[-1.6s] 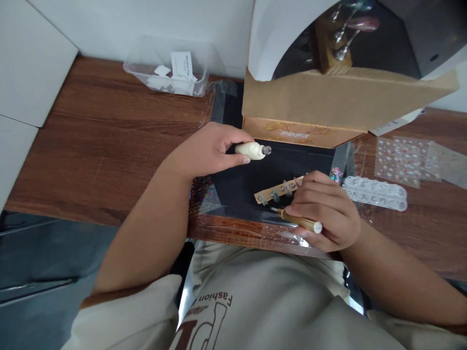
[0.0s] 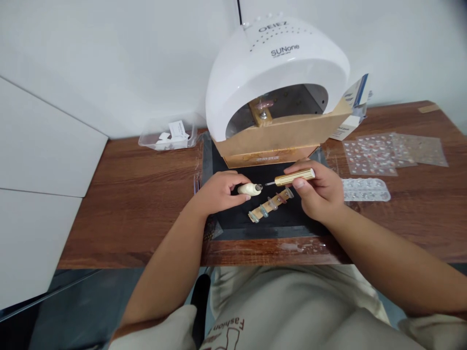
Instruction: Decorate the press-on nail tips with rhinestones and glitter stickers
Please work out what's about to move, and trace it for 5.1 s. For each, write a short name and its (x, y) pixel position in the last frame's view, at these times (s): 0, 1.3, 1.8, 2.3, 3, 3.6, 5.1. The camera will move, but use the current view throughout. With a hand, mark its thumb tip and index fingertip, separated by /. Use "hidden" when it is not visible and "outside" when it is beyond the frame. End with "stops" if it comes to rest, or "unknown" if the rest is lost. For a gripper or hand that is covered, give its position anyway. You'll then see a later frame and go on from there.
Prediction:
cream gel polish bottle: (249, 189) (249, 189) (231, 184) (192, 176) (138, 195) (142, 195) (162, 211)
gold brush cap: (294, 177) (262, 182) (228, 174) (176, 160) (111, 188) (115, 190) (137, 206)
colorful rhinestone sticker strip: (317, 187) (317, 187) (317, 187) (317, 187) (317, 187) (320, 194) (337, 240)
left hand: (250, 197)/(252, 190) (255, 196)/(252, 195) (237, 192)/(233, 187) (200, 185)/(196, 176) (150, 202)/(141, 199) (154, 201)/(145, 197) (238, 262)/(233, 243)
right hand: (290, 181)/(282, 175) (262, 194)/(254, 172) outside/(440, 168) (361, 226)/(354, 220) (330, 226)/(321, 212) (323, 227)/(315, 211) (358, 271)/(359, 277)

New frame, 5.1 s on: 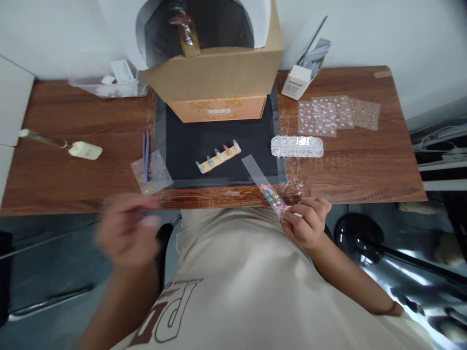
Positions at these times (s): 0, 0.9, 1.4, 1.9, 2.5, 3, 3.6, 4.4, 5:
colorful rhinestone sticker strip: (268, 191) (258, 225) (268, 203) (269, 207) (267, 213) (267, 214) (268, 212) stops
left hand: (170, 203)/(175, 192) (267, 229)/(256, 234) (258, 217)/(259, 205) (255, 216)/(259, 210) (256, 221)/(259, 219) (257, 221)/(262, 221) (255, 219)/(262, 222) (255, 222)/(260, 225) (254, 223)/(259, 225)
right hand: (282, 214)/(280, 218) (279, 219)/(263, 215) (270, 206)/(267, 216) (267, 213)/(261, 224) (263, 222)/(254, 227) (264, 222)/(259, 229) (264, 223)/(257, 227) (264, 220)/(260, 229) (261, 218)/(261, 232)

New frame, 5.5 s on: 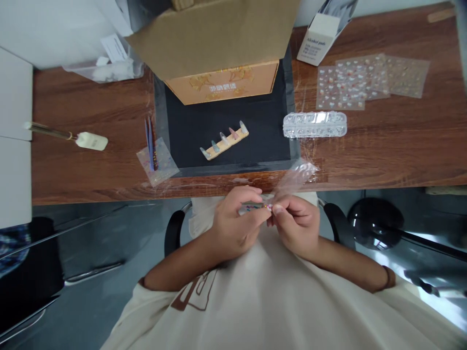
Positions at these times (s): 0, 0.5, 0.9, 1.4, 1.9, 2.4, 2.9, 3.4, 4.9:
colorful rhinestone sticker strip: (275, 199) (272, 201) (272, 203) (279, 199) (288, 190) (294, 179) (291, 174) (285, 171) (285, 164)
left hand: (257, 213)/(267, 218) (263, 213)/(265, 220) (265, 217)/(265, 225) (263, 222)/(265, 229) (265, 221)/(263, 232) (242, 214)/(248, 222) (209, 141)/(210, 142) (218, 136)/(220, 142) (226, 137)/(224, 140)
right hand: (271, 206)/(272, 223) (271, 206)/(271, 224) (274, 205)/(272, 222) (279, 204)/(276, 217) (298, 193)/(291, 206) (308, 173)/(307, 188) (290, 171)/(294, 178) (283, 161)/(287, 160) (288, 156)/(288, 142)

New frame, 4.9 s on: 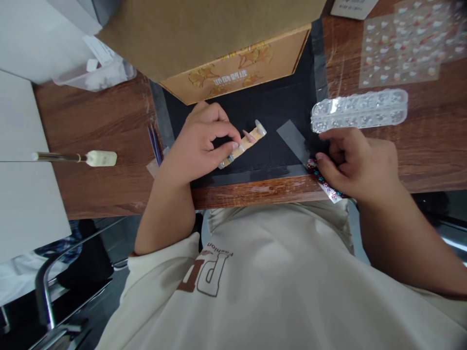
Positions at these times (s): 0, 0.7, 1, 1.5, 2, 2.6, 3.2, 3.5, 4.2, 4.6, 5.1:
left hand: (241, 142)/(239, 144) (235, 140)/(239, 142) (230, 145)/(238, 147) (234, 146)/(239, 148) (231, 144)/(239, 147) (230, 141)/(239, 147) (229, 144)/(236, 149) stops

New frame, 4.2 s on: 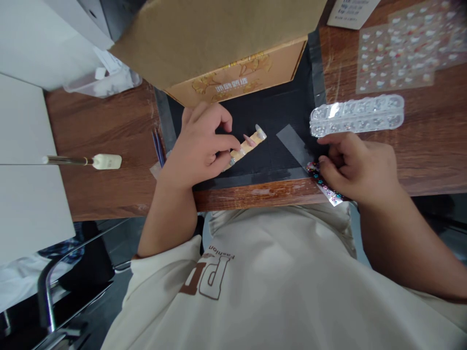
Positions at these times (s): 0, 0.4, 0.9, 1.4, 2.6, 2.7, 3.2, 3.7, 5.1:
left hand: (230, 147)/(237, 153) (230, 147)/(237, 151) (229, 150)/(235, 153) (229, 149)/(237, 153) (226, 156)/(233, 153) stops

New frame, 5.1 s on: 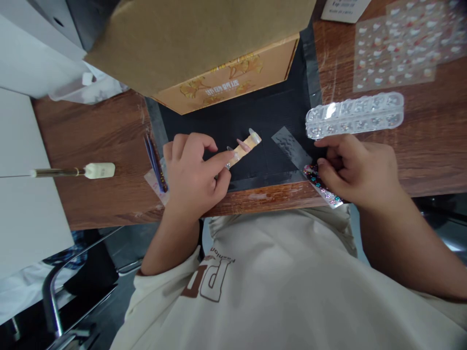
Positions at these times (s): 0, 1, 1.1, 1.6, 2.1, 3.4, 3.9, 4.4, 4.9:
colorful rhinestone sticker strip: (310, 172) (310, 172) (310, 172) (310, 172) (311, 171) (308, 163) (315, 170) (313, 200) (313, 225)
left hand: (220, 165)/(232, 157) (220, 166)/(230, 158) (221, 165)/(231, 157) (221, 165)/(231, 158) (223, 165)/(229, 157) (214, 165)/(215, 145) (277, 217)/(283, 206) (321, 215)/(308, 212) (318, 236)/(302, 216)
right hand: (321, 161)/(316, 147) (323, 162)/(315, 147) (322, 161)/(316, 147) (322, 161)/(316, 146) (324, 162)/(315, 148) (320, 183)/(309, 167) (325, 193)/(317, 177) (323, 228)/(316, 216) (330, 234)/(314, 227)

